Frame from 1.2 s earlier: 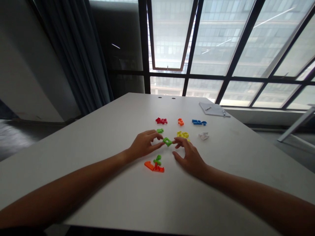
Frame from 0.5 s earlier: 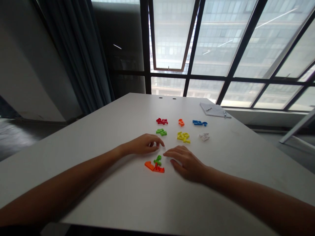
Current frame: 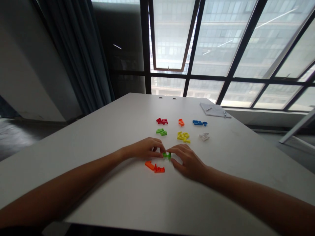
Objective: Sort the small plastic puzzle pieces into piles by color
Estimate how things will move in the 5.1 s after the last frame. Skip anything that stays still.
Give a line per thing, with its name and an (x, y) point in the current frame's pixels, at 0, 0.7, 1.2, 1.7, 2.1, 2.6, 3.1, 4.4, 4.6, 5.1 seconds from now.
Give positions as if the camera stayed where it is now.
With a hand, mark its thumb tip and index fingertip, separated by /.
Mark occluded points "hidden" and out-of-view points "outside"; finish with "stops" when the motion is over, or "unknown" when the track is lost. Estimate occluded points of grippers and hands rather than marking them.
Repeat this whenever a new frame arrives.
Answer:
green plastic puzzle piece: (167, 155) (171, 148) (171, 149) (157, 134) stops
notched orange puzzle piece: (159, 170) (159, 170) (159, 170) (159, 170) (159, 170) (168, 153) (169, 149) (170, 149) stops
left hand: (164, 157)/(166, 156) (167, 153)/(170, 147) (168, 152)/(169, 148) (156, 135)/(154, 134) (155, 135)/(154, 132) (162, 151)/(169, 145) (166, 152)/(167, 146) stops
right hand: (172, 160)/(166, 154) (175, 153)/(174, 142) (174, 151)/(171, 147) (172, 157)/(170, 157) (169, 167)/(165, 161) (173, 156)/(170, 154) (175, 153)/(174, 151) (177, 153)/(176, 144) (176, 153)/(175, 144) (178, 150)/(177, 142)

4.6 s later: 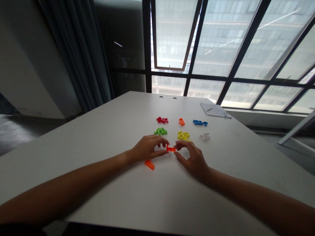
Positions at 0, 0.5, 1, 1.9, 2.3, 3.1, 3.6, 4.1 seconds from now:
notched orange puzzle piece: (171, 149) (173, 149) (173, 148) (183, 122) stops
long orange puzzle piece: (150, 165) (150, 165) (150, 165) (150, 165) (150, 165) (170, 147) stops
left hand: (167, 153)/(168, 146) (168, 153)/(168, 147) (170, 150)/(169, 151) (167, 147)/(168, 150) (158, 142)/(159, 144) (170, 150)/(169, 148) stops
right hand: (177, 152)/(176, 143) (178, 150)/(178, 142) (176, 152)/(175, 147) (188, 122)/(186, 121) (162, 145)/(163, 144) (174, 152)/(174, 149) (175, 150)/(175, 148) (176, 150)/(176, 147)

